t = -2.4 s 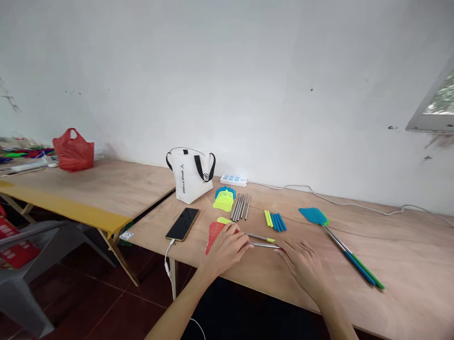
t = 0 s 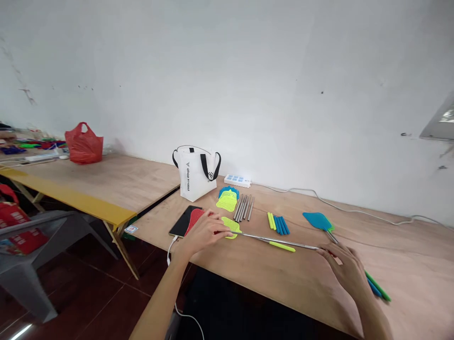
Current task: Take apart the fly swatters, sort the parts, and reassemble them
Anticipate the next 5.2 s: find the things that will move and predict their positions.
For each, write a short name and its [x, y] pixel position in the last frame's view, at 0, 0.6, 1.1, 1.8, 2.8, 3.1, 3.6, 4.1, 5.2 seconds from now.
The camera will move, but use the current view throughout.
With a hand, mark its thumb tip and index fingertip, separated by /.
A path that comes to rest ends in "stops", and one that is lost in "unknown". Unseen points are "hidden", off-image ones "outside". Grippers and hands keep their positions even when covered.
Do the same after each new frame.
red fly swatter: [270, 240] [270, 255] [260, 244] [271, 247] [253, 246] stops
yellow fly swatter: [257, 237] [257, 237] [257, 237] [257, 237] [257, 237] [257, 237] [262, 230] [258, 232] [268, 239]
left hand: [232, 233]/[230, 236] [264, 254]/[257, 253] [248, 242]/[243, 247] [243, 237]/[239, 239] [255, 249]/[255, 234] [243, 245]/[243, 235] [236, 242]/[239, 225] [248, 231]/[249, 231] [229, 226]/[228, 231]
right hand: [321, 250]/[320, 251] [294, 250]/[290, 258] [287, 250]/[281, 247] [322, 258]/[333, 278] [270, 249]/[268, 250] [285, 245]/[282, 241] [295, 243]/[291, 244] [297, 242]/[292, 239] [325, 258]/[321, 253]

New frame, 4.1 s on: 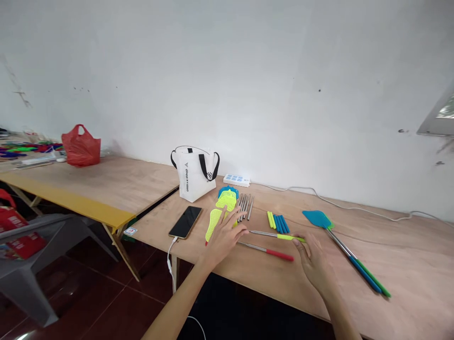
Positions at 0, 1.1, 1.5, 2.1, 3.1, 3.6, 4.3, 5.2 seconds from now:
yellow fly swatter: [257, 232] [268, 239] [257, 243] [261, 248] [265, 255] [260, 250] [259, 241] [254, 237]
left hand: [248, 231]/[248, 231] [229, 226]/[228, 232] [251, 240]/[249, 244] [260, 248]/[254, 251] [268, 255]/[260, 257] [260, 255]/[252, 253] [244, 240]/[241, 242] [242, 238]/[247, 229]
right hand: [297, 241]/[292, 238] [325, 256]/[321, 252] [277, 250]/[273, 249] [272, 251]/[271, 255] [288, 247]/[289, 248] [293, 234]/[290, 232] [299, 251]/[294, 255] [285, 246]/[282, 241]

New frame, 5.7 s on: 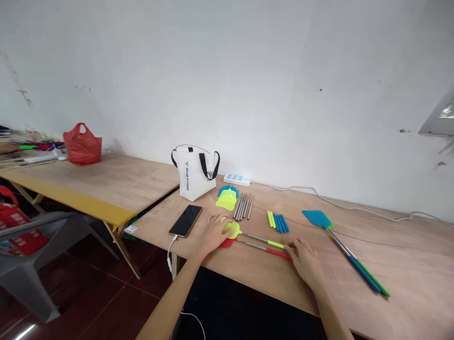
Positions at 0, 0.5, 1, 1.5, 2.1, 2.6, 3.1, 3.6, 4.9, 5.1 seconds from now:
red fly swatter: [253, 246] [253, 246] [253, 246] [253, 246] [253, 246] [253, 246] [253, 246] [253, 245] [320, 234] [330, 235]
yellow fly swatter: [254, 237] [254, 236] [254, 236] [254, 236] [254, 236] [254, 236] [254, 236] [253, 236] [322, 232] [336, 232]
left hand: [233, 230]/[234, 226] [228, 227]/[231, 225] [228, 227]/[230, 224] [229, 227]/[230, 224] [228, 227]/[230, 224] [228, 227]/[230, 224] [228, 227]/[230, 224] [225, 229]/[230, 223] [223, 222]/[225, 222] [223, 223]/[225, 222]
right hand: [287, 245]/[286, 250] [291, 246]/[288, 247] [293, 248]/[287, 247] [298, 252]/[288, 245] [298, 252]/[287, 247] [298, 252]/[287, 247] [298, 252]/[287, 246] [291, 247]/[283, 244] [335, 247]/[332, 249] [347, 249]/[343, 250]

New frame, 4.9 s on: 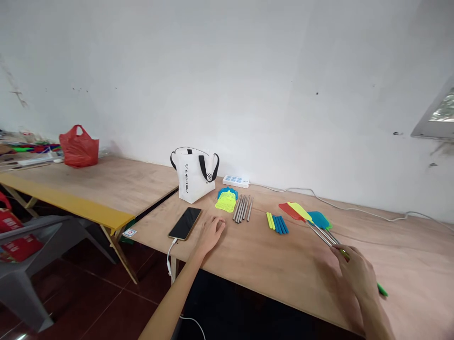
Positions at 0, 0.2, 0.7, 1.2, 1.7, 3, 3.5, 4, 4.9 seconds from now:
red fly swatter: [319, 235] [329, 235] [329, 240] [329, 238] [337, 240] [343, 243] stops
yellow fly swatter: [321, 232] [334, 233] [330, 238] [322, 237] [333, 237] [332, 238] stops
yellow swatter heads: [226, 202] [226, 202] [226, 202] [226, 202] [226, 202] [226, 202] [228, 199] [228, 197] [224, 239]
left hand: [223, 224]/[225, 224] [223, 225]/[225, 224] [224, 228]/[226, 226] [225, 228]/[227, 227] [225, 229]/[227, 227] [225, 227]/[226, 223] [236, 204]/[221, 194] [234, 204]/[222, 192] [228, 244]/[227, 223]
right hand: [334, 248]/[331, 250] [346, 249]/[341, 251] [335, 249]/[330, 243] [331, 249]/[323, 242] [339, 248]/[335, 241] [338, 250]/[335, 238] [329, 248]/[319, 233] [327, 248]/[319, 239] [281, 243]/[271, 232]

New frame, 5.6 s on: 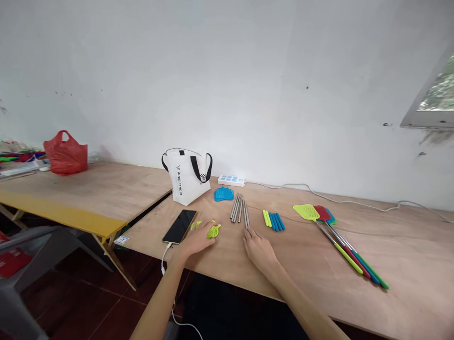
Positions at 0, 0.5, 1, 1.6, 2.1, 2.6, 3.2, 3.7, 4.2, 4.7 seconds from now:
metal telescopic rod: [245, 214] [258, 259] [252, 253] [241, 252] [243, 245] [242, 248] [244, 248] [240, 249] [236, 248] [236, 248]
metal telescopic rod: [247, 213] [260, 256] [250, 249] [240, 249] [243, 243] stops
yellow handle grip: [265, 218] [265, 218] [266, 216] [261, 226] [285, 247] [282, 251] [276, 253] [266, 256] stops
yellow handle grip: [268, 219] [268, 219] [269, 217] [266, 225] [287, 245] [286, 244] [286, 244] [287, 243] [280, 245] [274, 247]
left hand: [210, 241]/[218, 227] [247, 260]/[258, 246] [251, 254]/[253, 252] [241, 252]/[241, 248] [240, 247]/[244, 244] [247, 248]/[242, 246] [248, 249]/[243, 247] [250, 249]/[244, 243] [248, 245]/[244, 243] [246, 244]/[247, 245]
right hand: [247, 241]/[241, 236] [281, 275]/[269, 276] [267, 226]/[263, 223] [268, 235]/[261, 237] [295, 257]/[285, 248] [285, 250]/[283, 250] [279, 253]/[276, 252] [284, 250]/[281, 243] [289, 249]/[283, 247] [283, 251]/[276, 248]

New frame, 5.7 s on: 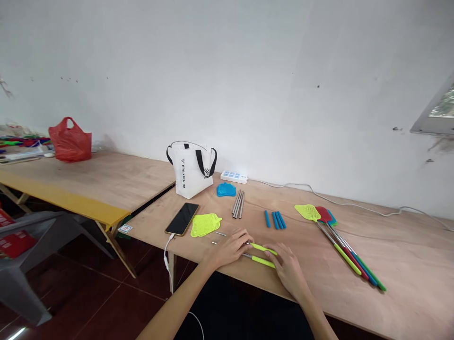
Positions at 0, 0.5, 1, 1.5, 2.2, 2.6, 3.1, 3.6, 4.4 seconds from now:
yellow swatter heads: [206, 224] [206, 224] [206, 224] [206, 224] [206, 224] [206, 224] [208, 223] [210, 225] [223, 220]
metal telescopic rod: [238, 251] [240, 251] [259, 244] [256, 242] [256, 241] [255, 241] [252, 244] [253, 249] [255, 239]
metal telescopic rod: [238, 240] [238, 243] [257, 235] [257, 236] [256, 235] [256, 235] [255, 237] [255, 237] [260, 237]
yellow handle grip: [264, 262] [267, 260] [287, 255] [283, 250] [282, 248] [282, 249] [285, 257] [292, 265] [297, 261]
yellow handle grip: [264, 249] [262, 251] [282, 247] [283, 244] [283, 241] [282, 241] [286, 246] stops
left hand: [252, 246]/[253, 246] [248, 242]/[250, 241] [243, 239]/[248, 235] [242, 236]/[246, 237] [243, 238]/[245, 236] [237, 235]/[241, 230] [210, 234]/[209, 216] [213, 239]/[212, 217] [233, 232]/[230, 208]
right hand: [269, 250]/[263, 250] [262, 258]/[258, 258] [283, 251]/[280, 253] [279, 250]/[274, 248] [281, 250]/[280, 249] [281, 251]/[278, 247] [267, 255]/[264, 249] [265, 255]/[260, 254] [279, 255]/[263, 241]

